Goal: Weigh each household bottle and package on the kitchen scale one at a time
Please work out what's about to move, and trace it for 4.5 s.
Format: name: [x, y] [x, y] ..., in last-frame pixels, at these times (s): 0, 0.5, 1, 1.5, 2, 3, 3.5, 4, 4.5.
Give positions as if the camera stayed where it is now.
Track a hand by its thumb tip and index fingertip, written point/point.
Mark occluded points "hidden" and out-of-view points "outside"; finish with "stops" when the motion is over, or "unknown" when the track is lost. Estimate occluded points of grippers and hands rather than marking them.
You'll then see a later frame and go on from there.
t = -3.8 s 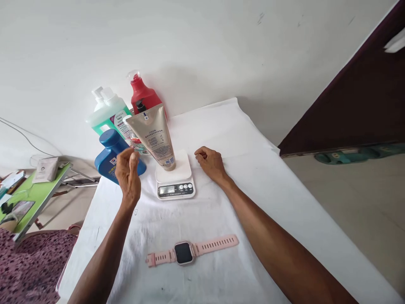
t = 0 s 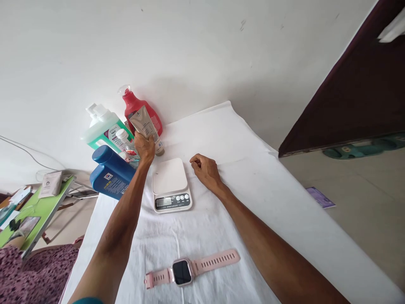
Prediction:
blue plastic bottle: [112, 175] [112, 175] [112, 175] [113, 178] [106, 174] [154, 160] [158, 159] stops
left hand: [151, 136]/[145, 132] [149, 179]/[147, 174] [109, 156]/[93, 150] [113, 178]/[102, 174] [106, 177]/[95, 180] [127, 167]/[137, 158] [134, 184]/[141, 187] [140, 186]/[143, 189] [140, 185]/[144, 189]
right hand: [195, 164]/[189, 165] [193, 165]/[190, 166] [190, 168]/[189, 167] [191, 167]/[189, 167] [190, 167]/[189, 167] [191, 166]/[189, 166] [191, 168]/[189, 167] [190, 168]/[189, 167] [172, 169]/[176, 152]

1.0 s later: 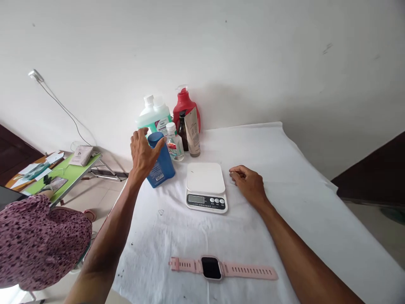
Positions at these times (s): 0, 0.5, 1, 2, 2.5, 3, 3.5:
blue plastic bottle: [159, 162] [157, 161] [158, 155] [205, 155] stops
left hand: [163, 140]/[151, 131] [157, 161]/[145, 155] [158, 157]/[145, 157] [186, 153]/[189, 149] [172, 172]/[175, 178] [176, 176]/[177, 180] [176, 176]/[176, 180]
right hand: [232, 173]/[229, 173] [233, 173]/[229, 173] [232, 173]/[229, 173] [233, 173]/[230, 172] [232, 174]/[229, 173] [231, 174]/[229, 174] [226, 168]/[227, 154]

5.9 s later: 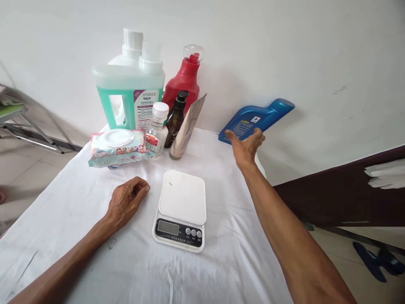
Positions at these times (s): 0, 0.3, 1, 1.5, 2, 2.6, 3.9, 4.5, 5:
beige squeeze tube: [187, 127] [183, 128] [210, 168] [204, 171] [202, 164] [202, 164] [203, 169] [232, 118] [229, 113]
right hand: [222, 131]/[244, 125] [164, 135]/[184, 124] [180, 174]/[204, 158] [170, 194]/[198, 166] [239, 195]/[221, 189] [214, 193]/[218, 188] [173, 195]/[193, 173] [205, 131]/[221, 131] unknown

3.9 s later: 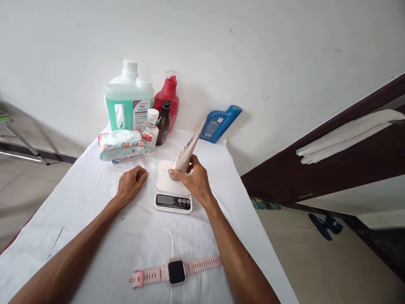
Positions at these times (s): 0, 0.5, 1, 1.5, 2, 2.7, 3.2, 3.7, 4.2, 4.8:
beige squeeze tube: [188, 151] [205, 120] [203, 116] stops
dark olive pump bottle: [163, 124] [163, 124] [163, 124] [163, 124] [164, 122] [185, 136] [185, 157] [187, 156] stops
right hand: [170, 170]/[181, 157] [187, 129]/[199, 129] unknown

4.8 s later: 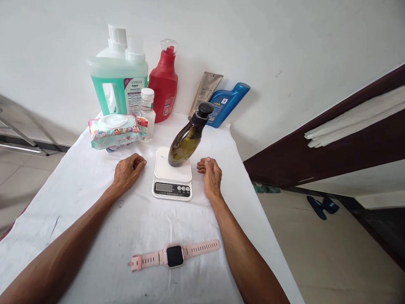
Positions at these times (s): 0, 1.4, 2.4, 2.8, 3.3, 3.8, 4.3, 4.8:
dark olive pump bottle: [187, 139] [180, 144] hidden hidden [203, 103] stops
clear bottle with white cap and red label: [146, 115] [146, 115] [146, 115] [146, 115] [146, 115] [146, 114] [172, 122] [181, 146]
right hand: [209, 157]/[200, 162] [183, 137]/[193, 123] unknown

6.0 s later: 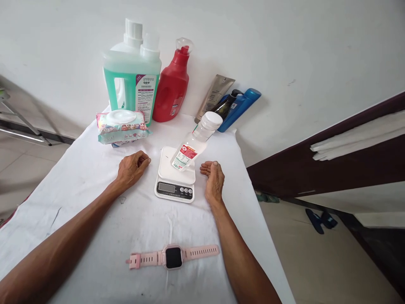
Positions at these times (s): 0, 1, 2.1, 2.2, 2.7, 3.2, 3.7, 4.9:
clear bottle with white cap and red label: [194, 144] [194, 144] [228, 137] [237, 133] [234, 120] [233, 119] [224, 119] [224, 119]
pack of wet wipes: [121, 127] [121, 127] [121, 127] [121, 127] [121, 127] [121, 127] [124, 127] [179, 158]
right hand: [217, 161]/[205, 165] [218, 161]/[212, 155] [204, 147]/[217, 142] [217, 141]/[232, 139] [218, 129]/[230, 128] [216, 126]/[231, 125] [126, 137]/[125, 105] [175, 169]/[174, 148]

